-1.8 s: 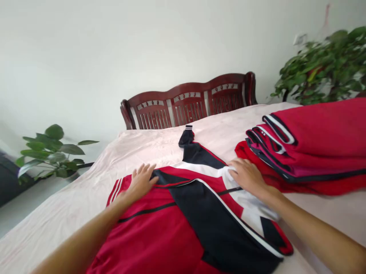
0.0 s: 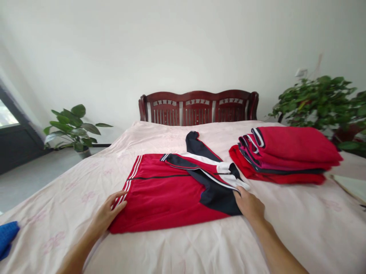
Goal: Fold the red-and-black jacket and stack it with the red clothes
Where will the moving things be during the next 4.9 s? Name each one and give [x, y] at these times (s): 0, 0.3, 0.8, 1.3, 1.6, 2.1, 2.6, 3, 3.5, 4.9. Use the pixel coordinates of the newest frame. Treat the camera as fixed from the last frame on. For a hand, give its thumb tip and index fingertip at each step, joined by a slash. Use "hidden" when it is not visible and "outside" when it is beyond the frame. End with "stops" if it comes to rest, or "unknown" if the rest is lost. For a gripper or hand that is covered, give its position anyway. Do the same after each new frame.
red-and-black track jacket: [180, 186] [181, 188] [187, 183] [182, 185] [180, 186] [180, 186] [178, 185] [178, 185] [176, 186] [175, 191]
left hand: [125, 201]/[126, 193] [110, 235]/[119, 220] [122, 190]/[122, 194] [153, 209]/[159, 196] [155, 210]/[161, 195] [156, 209]/[160, 194] [159, 187]/[167, 186] [173, 177]/[177, 174] [123, 189]/[125, 181] [113, 201]/[112, 200]
right hand: [235, 191]/[236, 191] [235, 188]/[236, 190] [242, 185]/[241, 188] [240, 188]/[239, 180] [221, 179]/[213, 171] [218, 178]/[207, 172] [202, 168]/[197, 164] [203, 206]/[193, 199] [239, 203]/[225, 186] [206, 184]/[207, 186]

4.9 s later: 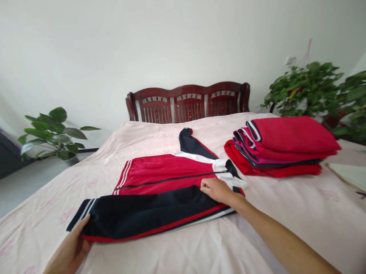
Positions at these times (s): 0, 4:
red-and-black track jacket: [170, 194] [174, 188]
right hand: [202, 187]/[203, 189] [247, 196]/[236, 186]

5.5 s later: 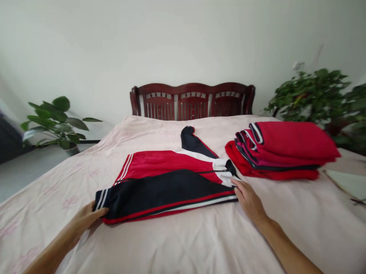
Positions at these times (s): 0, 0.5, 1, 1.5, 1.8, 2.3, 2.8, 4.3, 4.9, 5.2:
right hand: [237, 188]/[230, 180] [240, 187]/[234, 182] [233, 184]/[233, 185] [233, 182]/[228, 178] [202, 178]/[202, 177] [205, 186]/[206, 187] [187, 186]/[184, 174] [188, 190]/[188, 177] [187, 165]/[186, 161] [183, 162]/[184, 156]

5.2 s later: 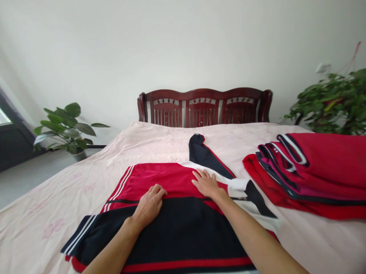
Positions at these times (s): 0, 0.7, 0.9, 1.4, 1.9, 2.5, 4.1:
red-and-black track jacket: [176, 213] [177, 206] [177, 205] [177, 205] [179, 205] [176, 203] [179, 211]
left hand: [160, 197]/[167, 195] [164, 196]/[170, 188] [165, 196]/[171, 188] [165, 196]/[171, 188] [164, 196]/[171, 187] [144, 172]/[148, 160] [160, 170]/[165, 175]
right hand: [193, 180]/[193, 171] [217, 162]/[218, 160] [219, 162]/[223, 162] [209, 172]/[205, 169] [188, 162]/[191, 156] [215, 153]/[215, 148] [195, 187]/[186, 193]

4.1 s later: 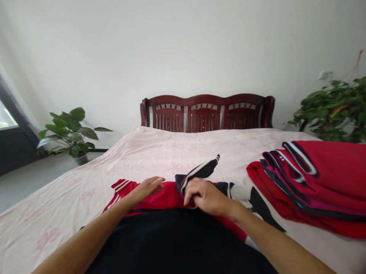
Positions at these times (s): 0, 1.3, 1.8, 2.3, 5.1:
left hand: [161, 178]/[166, 183] [113, 199]/[116, 194] [167, 206]/[183, 180] [132, 181]/[135, 173] [110, 193]/[114, 189]
right hand: [197, 197]/[187, 203] [195, 244]/[183, 214] [184, 246]/[163, 227] [213, 210]/[201, 192] [197, 216]/[195, 212]

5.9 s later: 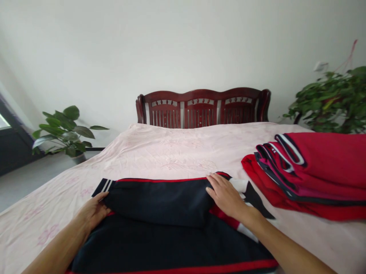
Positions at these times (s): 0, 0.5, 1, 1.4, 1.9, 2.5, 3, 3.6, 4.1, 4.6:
left hand: [110, 195]/[109, 191] [102, 191]/[97, 184] [129, 206]/[133, 194] [169, 224]/[178, 209] [190, 202]/[196, 200] [168, 237]/[165, 234] [146, 207]/[151, 200] [150, 207]/[154, 193] stops
right hand: [209, 188]/[206, 178] [215, 190]/[215, 180] [220, 191]/[216, 183] [207, 223]/[207, 213] [210, 238]/[197, 233] [211, 213]/[203, 208] [211, 209]/[205, 204] [201, 230]/[193, 207] [206, 214]/[202, 198] [206, 214]/[203, 199]

